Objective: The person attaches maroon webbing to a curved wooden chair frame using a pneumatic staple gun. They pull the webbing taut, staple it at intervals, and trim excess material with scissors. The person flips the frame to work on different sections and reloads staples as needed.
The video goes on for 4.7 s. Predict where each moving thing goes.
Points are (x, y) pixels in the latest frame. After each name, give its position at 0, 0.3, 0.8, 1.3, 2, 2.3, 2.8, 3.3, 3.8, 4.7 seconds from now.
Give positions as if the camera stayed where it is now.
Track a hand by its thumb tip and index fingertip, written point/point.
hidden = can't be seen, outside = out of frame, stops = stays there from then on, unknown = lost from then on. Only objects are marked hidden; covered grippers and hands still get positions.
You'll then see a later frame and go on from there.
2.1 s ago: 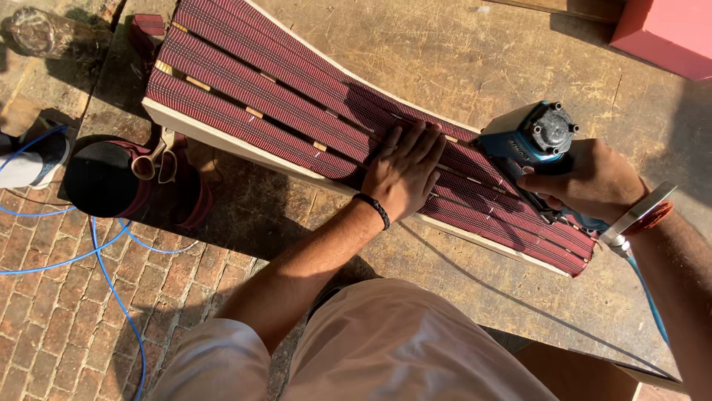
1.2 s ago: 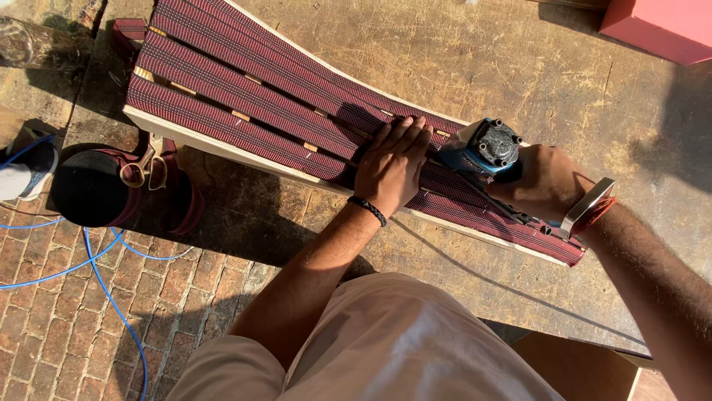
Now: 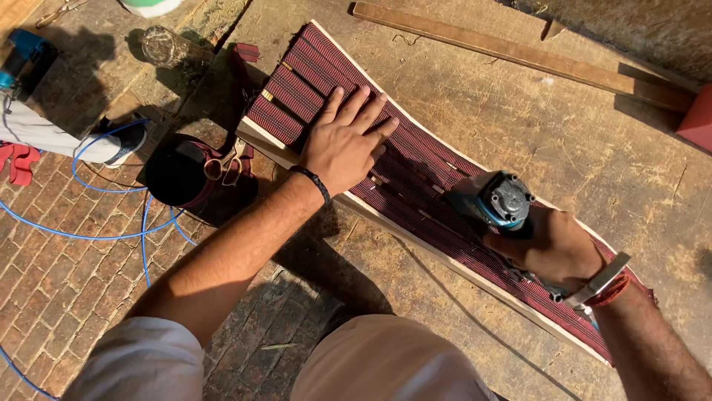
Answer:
blue pneumatic staple gun: (497, 215) (462, 140) (449, 142) (443, 152) (433, 172) (453, 186) (454, 227) (493, 324) (409, 301) (200, 108)
light blue air hose: hidden (576, 289) (579, 283) (581, 303) (574, 322) (504, 350) (379, 346) outside outside (159, 249)
left hand: (375, 147)/(387, 116) (380, 150)/(383, 123) (380, 150)/(379, 127) (377, 158)/(374, 135) (385, 154)/(386, 119) (381, 148)/(388, 120) (410, 247)/(402, 185) (425, 324)/(423, 277) (316, 328)/(307, 320) (177, 179)/(189, 183)
right hand: (492, 244)/(498, 239) (454, 170)/(466, 179) (449, 171)/(464, 182) (444, 182)/(463, 194) (437, 198)/(457, 205) (437, 208)/(441, 202) (433, 255)/(428, 217) (466, 341)/(458, 294) (384, 338)/(381, 273) (160, 120)/(165, 111)

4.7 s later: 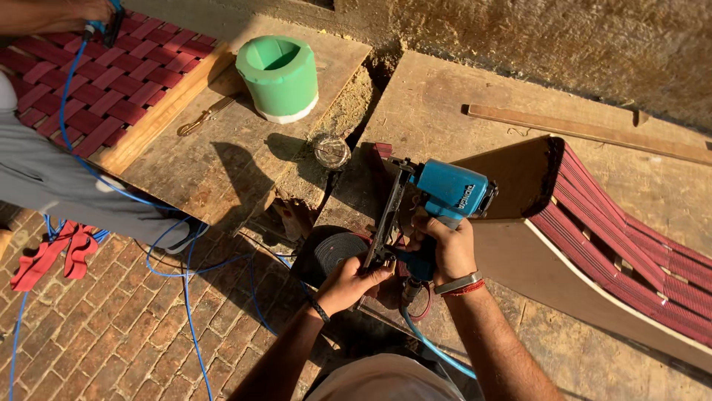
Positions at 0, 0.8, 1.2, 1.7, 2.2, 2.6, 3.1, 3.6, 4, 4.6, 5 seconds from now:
blue pneumatic staple gun: (432, 206) (402, 208) (381, 222) (375, 208) (415, 250) (431, 296) outside outside outside outside (679, 276)
strip of staples: hidden hidden hidden hidden (288, 101) (372, 214) (533, 369) hidden hidden hidden hidden
light blue air hose: (436, 351) hidden hidden (401, 273) (419, 313) (474, 361) outside outside outside outside outside
left hand: (387, 272)/(382, 275) (286, 110)/(280, 71) (289, 154)/(290, 134) (306, 134)/(306, 136) (296, 96)/(299, 90) (368, 215)/(381, 205) (540, 370)/(551, 354) (586, 389)/(608, 361) (645, 320)/(647, 359) (599, 287)/(602, 238) (574, 288)/(576, 246)
right hand: (420, 220)/(419, 212) (387, 215)/(397, 211) (366, 225)/(386, 221) (355, 216)/(375, 205) (391, 248)/(411, 237) (407, 299)/(422, 278) outside outside (699, 385)/(668, 385) outside (671, 304)/(657, 285)

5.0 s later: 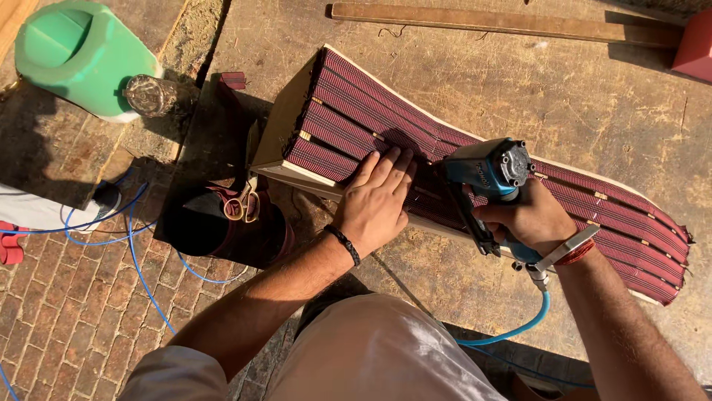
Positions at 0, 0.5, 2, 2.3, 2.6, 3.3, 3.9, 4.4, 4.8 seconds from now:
blue pneumatic staple gun: (489, 184) (484, 192) (482, 172) (453, 119) (445, 127) (440, 149) (432, 175) (446, 224) (433, 248)
curved wooden frame with maroon webbing: (456, 173) (456, 173) (456, 173) (456, 173) (456, 173) (456, 173) (456, 173) (465, 186) (471, 196)
light blue air hose: (517, 331) (515, 341) (521, 333) (490, 288) (494, 284) (488, 297) (490, 312) (433, 325) (401, 344)
left hand: (402, 210)/(403, 165) (408, 214)/(408, 162) (392, 163)/(375, 100) (375, 145)/(362, 106) (369, 137)/(361, 105) (358, 129)/(342, 51) (367, 124)/(355, 59) (301, 135)/(308, 95) (288, 149)/(311, 120)
right hand: (478, 214)/(473, 195) (481, 223)/(477, 211) (472, 205)/(475, 198) (443, 157)/(437, 143) (441, 168)/(433, 150) (434, 186)/(431, 171) (429, 208)/(424, 186) (420, 240)/(425, 209) (407, 260)/(421, 232)

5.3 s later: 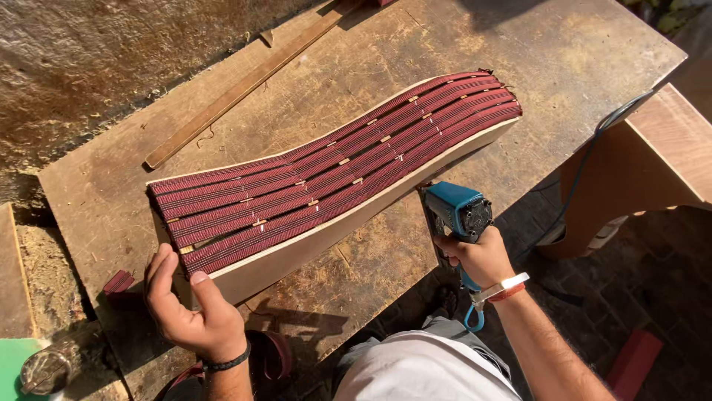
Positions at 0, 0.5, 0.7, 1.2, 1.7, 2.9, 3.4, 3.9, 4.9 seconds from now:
blue pneumatic staple gun: (454, 221) (550, 200) (539, 183) (532, 111) (515, 80) (464, 60) (484, 58) (497, 80) (497, 80)
curved wooden frame with maroon webbing: (339, 178) (339, 167) (334, 168) (341, 181) (333, 152) (355, 141) (337, 150) (319, 150) (344, 193)
light blue air hose: (474, 323) (547, 328) (546, 313) (550, 256) (540, 205) (569, 156) (541, 182) (602, 267) (602, 267)
left hand: (193, 273)/(170, 256) (394, 175)/(356, 146) (395, 168)/(353, 142) (433, 135)/(392, 109) (403, 126)/(373, 109) (444, 107)/(418, 90) (440, 101)/(415, 86) (364, 144)/(331, 131) (381, 164)/(362, 167)
right hand: (440, 241)/(444, 239) (542, 211)/(538, 200) (532, 194)/(529, 185) (533, 116)/(533, 92) (504, 91)/(516, 63) (469, 60)/(478, 60) (484, 68)/(488, 41) (430, 107)/(416, 83) (394, 164)/(405, 147)

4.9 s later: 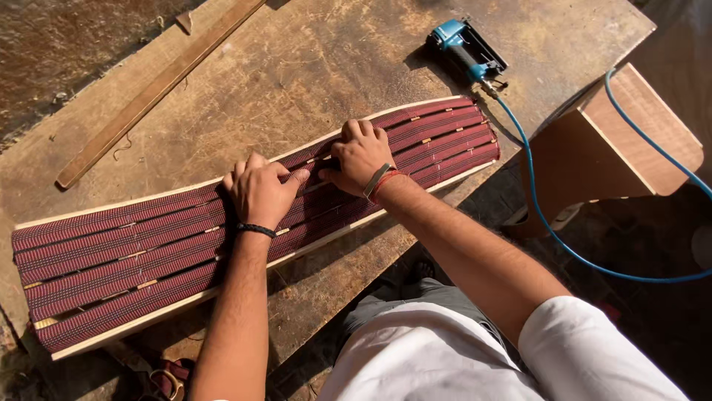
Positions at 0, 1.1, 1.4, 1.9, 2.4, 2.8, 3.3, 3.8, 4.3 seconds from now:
curved wooden frame with maroon webbing: (267, 212) outside outside outside outside outside outside outside outside
left hand: (308, 175)/(289, 178) outside outside outside/(489, 397) outside outside outside outside outside/(511, 396)
right hand: (322, 174)/(337, 152) outside outside outside outside outside outside outside (658, 375)/(658, 365)

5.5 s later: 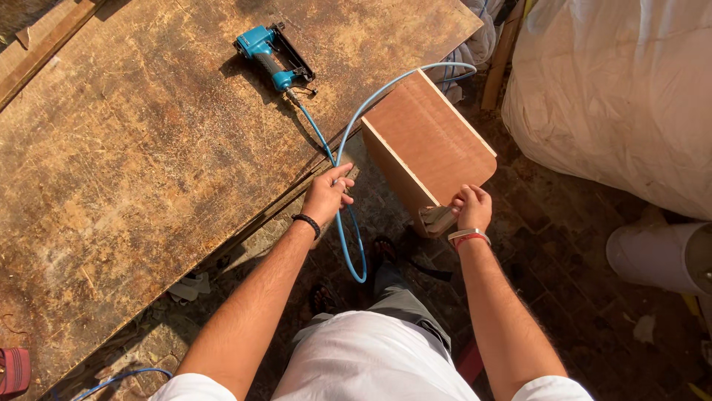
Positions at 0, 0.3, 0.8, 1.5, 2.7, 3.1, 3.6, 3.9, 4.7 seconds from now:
bare curved wooden frame: (425, 150) (420, 151) (465, 142) (189, 25) (89, 140) (57, 183) (30, 207) outside outside
light blue air hose: (343, 217) (348, 222) (343, 213) outside stops
left hand: (346, 176)/(353, 161) (346, 184)/(353, 167) (345, 183)/(350, 164) (60, 218)/(29, 160) outside outside outside outside (45, 335)/outside
right hand: (466, 175)/(466, 174) (471, 163)/(465, 177) (519, 134)/(521, 125) outside (34, 167)/(23, 131) (16, 208)/(3, 172) outside (20, 251)/(14, 235) outside/(2, 274)

